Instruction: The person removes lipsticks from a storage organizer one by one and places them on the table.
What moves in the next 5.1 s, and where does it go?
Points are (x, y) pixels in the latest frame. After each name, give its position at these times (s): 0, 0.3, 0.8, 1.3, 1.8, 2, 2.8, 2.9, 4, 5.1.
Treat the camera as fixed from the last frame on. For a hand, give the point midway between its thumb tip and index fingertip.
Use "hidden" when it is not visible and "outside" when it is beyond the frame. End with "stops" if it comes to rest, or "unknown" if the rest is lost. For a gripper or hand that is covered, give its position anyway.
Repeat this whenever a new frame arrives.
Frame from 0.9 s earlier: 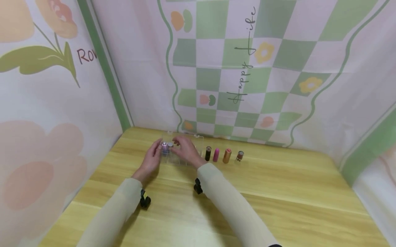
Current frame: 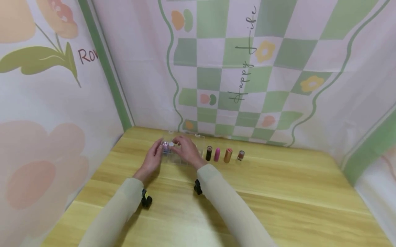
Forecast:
silver lipstick: (171, 148) (172, 147) (173, 144) (176, 142) (178, 143) (180, 143) (190, 145) (192, 146) (203, 151) (219, 155)
right hand: (179, 145) (178, 144) (179, 141) (182, 139) (183, 139) (186, 138) (196, 140) (198, 141) (209, 147) (226, 151)

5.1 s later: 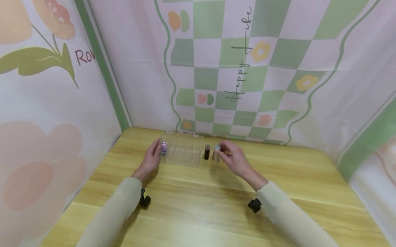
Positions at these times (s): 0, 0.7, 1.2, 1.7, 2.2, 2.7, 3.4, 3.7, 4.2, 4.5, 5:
silver lipstick: (217, 154) (225, 155) (233, 157) (239, 157) (244, 157) (249, 155) stops
right hand: (224, 150) (232, 152) (240, 153) (247, 153) (253, 152) (258, 151) (259, 151) (259, 151) (259, 154) (260, 155) (263, 157)

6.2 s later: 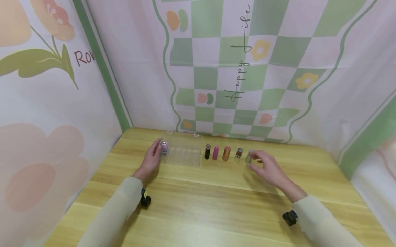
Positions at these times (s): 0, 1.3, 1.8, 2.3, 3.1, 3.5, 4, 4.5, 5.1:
right hand: (257, 161) (235, 158) (226, 155) (219, 155) (208, 154) (201, 152) (194, 149) (186, 145) (180, 144)

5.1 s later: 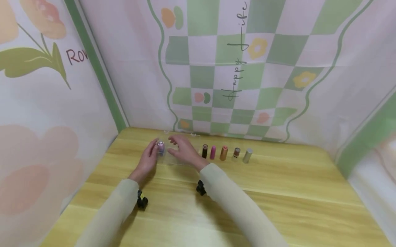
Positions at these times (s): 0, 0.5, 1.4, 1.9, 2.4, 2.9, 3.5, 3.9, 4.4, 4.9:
pink and blue gradient lipstick: (161, 148) (161, 148) (161, 149) (161, 148) (161, 146) (163, 142) (168, 141) (173, 142) (181, 143) (190, 147)
right hand: (176, 144) (170, 144) (169, 146) (168, 145) (169, 143) (170, 138) (174, 136) (179, 136) (188, 138) (197, 142)

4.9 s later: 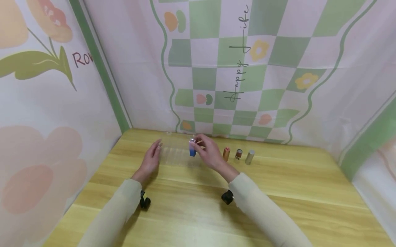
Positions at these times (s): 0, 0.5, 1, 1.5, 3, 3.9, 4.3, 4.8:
pink and blue gradient lipstick: (192, 148) (198, 150) (200, 152) (209, 155) (238, 161) (253, 161) (258, 159) (262, 157)
right hand: (199, 143) (205, 145) (207, 147) (216, 151) (247, 158) (264, 158) (269, 155) (272, 153)

